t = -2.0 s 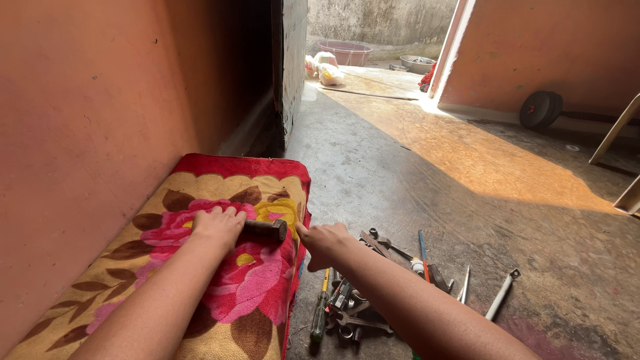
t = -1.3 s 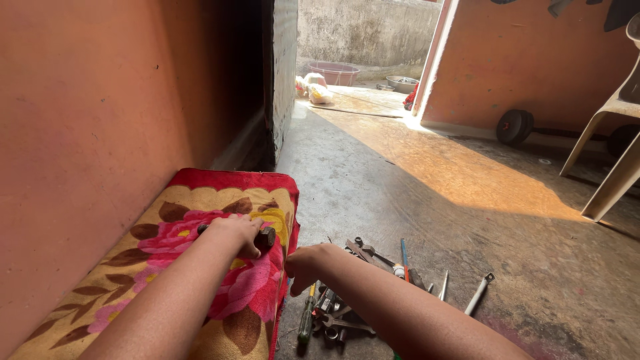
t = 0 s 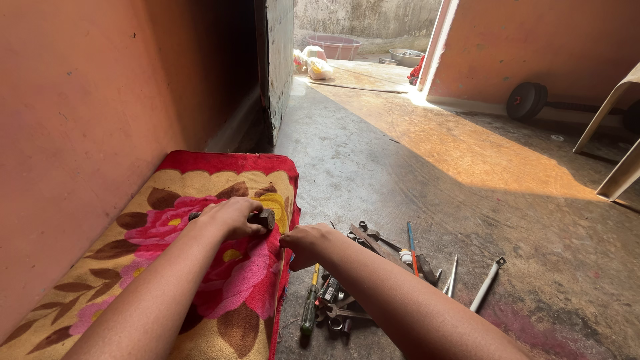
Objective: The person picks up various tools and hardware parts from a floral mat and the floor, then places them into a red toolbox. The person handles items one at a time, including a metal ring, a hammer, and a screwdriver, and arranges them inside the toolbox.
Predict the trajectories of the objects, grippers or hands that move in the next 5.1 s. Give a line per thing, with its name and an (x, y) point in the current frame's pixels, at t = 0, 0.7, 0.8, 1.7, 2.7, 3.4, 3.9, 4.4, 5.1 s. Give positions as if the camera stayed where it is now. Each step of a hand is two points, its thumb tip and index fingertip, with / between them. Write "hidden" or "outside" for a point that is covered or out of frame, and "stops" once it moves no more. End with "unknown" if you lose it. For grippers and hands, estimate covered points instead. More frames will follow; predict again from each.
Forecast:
large hex bolt: (240, 218) (237, 219) (237, 221) (236, 217) hidden (360, 289) stops
curved metal brake shoe: hidden hidden hidden hidden hidden (388, 274) (367, 241) (260, 248) (170, 262)
left hand: (261, 235)/(261, 213) (244, 258)/(233, 208) (242, 259)/(233, 206) (252, 222)/(248, 211) (374, 284)/(367, 272) (375, 278)/(377, 270) (384, 248)/(370, 257) (270, 220)/(263, 233) (195, 247)/(195, 243)
right hand: (295, 269)/(284, 251) (312, 270)/(306, 250) (318, 270)/(313, 250) (390, 296)/(395, 295) (402, 308)/(394, 295) (398, 290)/(399, 282) (369, 215)/(367, 229) (295, 220)/(290, 228) (216, 252)/(216, 252)

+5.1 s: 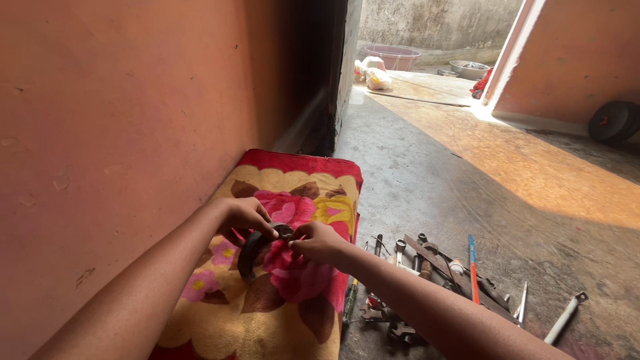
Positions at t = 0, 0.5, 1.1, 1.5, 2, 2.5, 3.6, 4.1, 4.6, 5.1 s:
curved metal brake shoe: (255, 247) (208, 256) (196, 262) (182, 260) (176, 263) (169, 264) stops
curved metal brake shoe: hidden hidden hidden hidden hidden hidden hidden hidden (448, 319) (456, 285)
long rusty flat file: (445, 270) (445, 270) (445, 270) (445, 270) (445, 270) (445, 270) (445, 270) (445, 270) (445, 270) (464, 279)
blue and orange hacksaw blade: (473, 272) (473, 272) (473, 272) (473, 272) (473, 272) (473, 272) (473, 272) (473, 272) (473, 272) (468, 247)
left hand: (274, 237)/(271, 234) (224, 258)/(216, 241) (184, 249)/(184, 238) (173, 249)/(178, 232) (165, 250)/(172, 235) (161, 253)/(169, 240) (397, 252)/(394, 242) (435, 295)/(439, 292) (433, 323)/(436, 313) (454, 295)/(438, 296)
right hand: (291, 244)/(290, 244) (288, 248)/(286, 249) (285, 249)/(282, 246) (254, 272)/(250, 268) (257, 271)/(251, 268) (254, 273)/(252, 265) (406, 266)/(398, 260) (450, 305)/(449, 306) (469, 333)/(467, 329) (466, 298)/(451, 279)

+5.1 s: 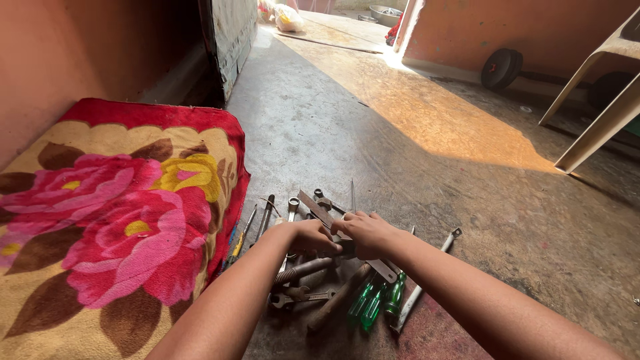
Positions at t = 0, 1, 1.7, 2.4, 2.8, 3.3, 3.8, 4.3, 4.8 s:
curved metal brake shoe: outside outside outside outside outside (7, 240) (13, 238) (30, 242) outside
curved metal brake shoe: (342, 243) (188, 212) (8, 287) outside outside outside outside outside outside
long rusty flat file: (347, 236) hidden (327, 238) stops
blue and orange hacksaw blade: (353, 202) (353, 223) stops
left hand: (339, 253)/(328, 255) (157, 227)/(181, 217) outside outside outside outside/(7, 220) outside outside/(17, 221) (27, 212)/(54, 198)
right hand: (350, 255)/(338, 237) (165, 241)/(190, 214) outside/(20, 270) outside outside outside outside outside outside/(26, 224)

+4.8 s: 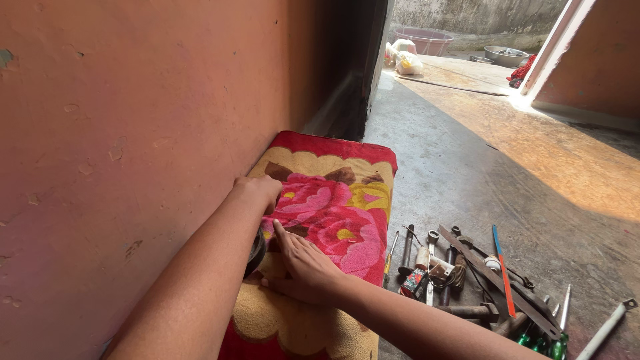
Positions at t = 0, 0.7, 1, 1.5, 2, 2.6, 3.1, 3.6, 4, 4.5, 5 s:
large hex bolt: (466, 312) (466, 312) (466, 312) (466, 312) (474, 311) (492, 262) (413, 212) (312, 230) (292, 242) (285, 256) (280, 267)
curved metal brake shoe: (224, 234) (202, 234) stops
left hand: (262, 213)/(271, 205) (361, 217)/(369, 212) (400, 236)/(407, 231) (435, 283)/(434, 271) (442, 325)/(440, 310) (453, 253)/(456, 246) (401, 188)/(378, 155) (320, 226)/(299, 224) (301, 237)/(286, 226) (314, 212)/(307, 201) (327, 199)/(319, 188)
right hand: (263, 285)/(277, 222) (377, 300)/(356, 252) (459, 300)/(440, 278) (481, 318)/(467, 305) (489, 326)/(472, 311) (480, 282)/(485, 275) (396, 231)/(397, 241) (296, 242)/(302, 243) (281, 264)/(287, 268) (271, 292)/(280, 282) (268, 301)/(277, 287)

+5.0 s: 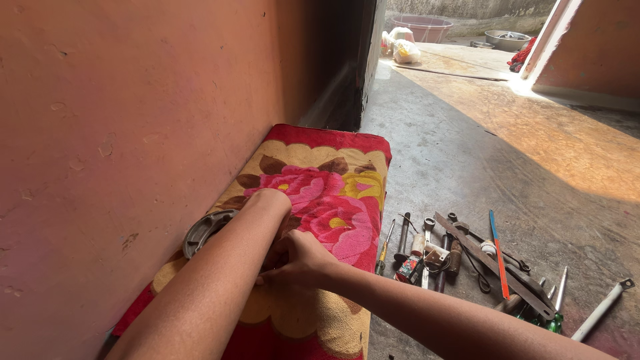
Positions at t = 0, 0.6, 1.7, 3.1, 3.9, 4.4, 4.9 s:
large hex bolt: (272, 251) (268, 263) (277, 230) stops
wooden-handled hammer: (510, 304) (510, 304) (510, 304) (510, 299) (487, 308) (462, 232) (372, 206)
long rusty flat file: (492, 266) (492, 266) hidden (483, 252) (481, 265) (486, 269) (486, 269)
blue and orange hacksaw blade: (499, 255) (499, 255) (499, 255) (500, 252) (504, 246) (511, 248) (511, 248)
left hand: (320, 186)/(312, 176) (315, 187)/(305, 177) (348, 187)/(351, 182) (509, 317)/(488, 304) (487, 314)/(457, 320) (447, 179)/(446, 231) (390, 162)/(381, 177)
right hand: (261, 283)/(270, 270) (269, 289)/(274, 274) (410, 235)/(405, 227) (511, 299)/(514, 273) (515, 320)/(474, 293) (442, 269)/(435, 263) (355, 213)/(351, 201)

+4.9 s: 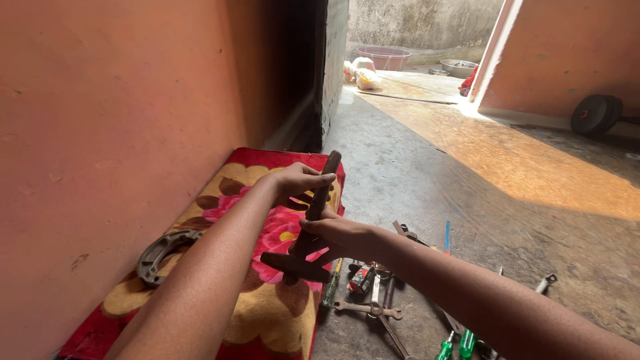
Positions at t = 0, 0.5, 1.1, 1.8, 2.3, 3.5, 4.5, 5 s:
wooden-handled hammer: (313, 215) (282, 241) (280, 250) (283, 249) (279, 253) (267, 250) stops
long rusty flat file: (425, 270) (425, 270) (425, 270) (425, 270) (425, 270) (425, 270) (439, 252) (442, 252)
left hand: (333, 177)/(330, 191) (305, 199)/(288, 209) (300, 209)/(284, 213) (302, 229)/(282, 219) (301, 210)/(284, 214) (378, 251)/(383, 245) (405, 266)/(400, 257) (415, 254)/(391, 256)
right hand: (301, 223)/(301, 213) (271, 246)/(274, 242) (294, 239)/(301, 254) (310, 254)/(315, 260) (351, 286)/(359, 282) (437, 275)/(425, 278) (432, 286)/(428, 275) (429, 271)/(430, 260)

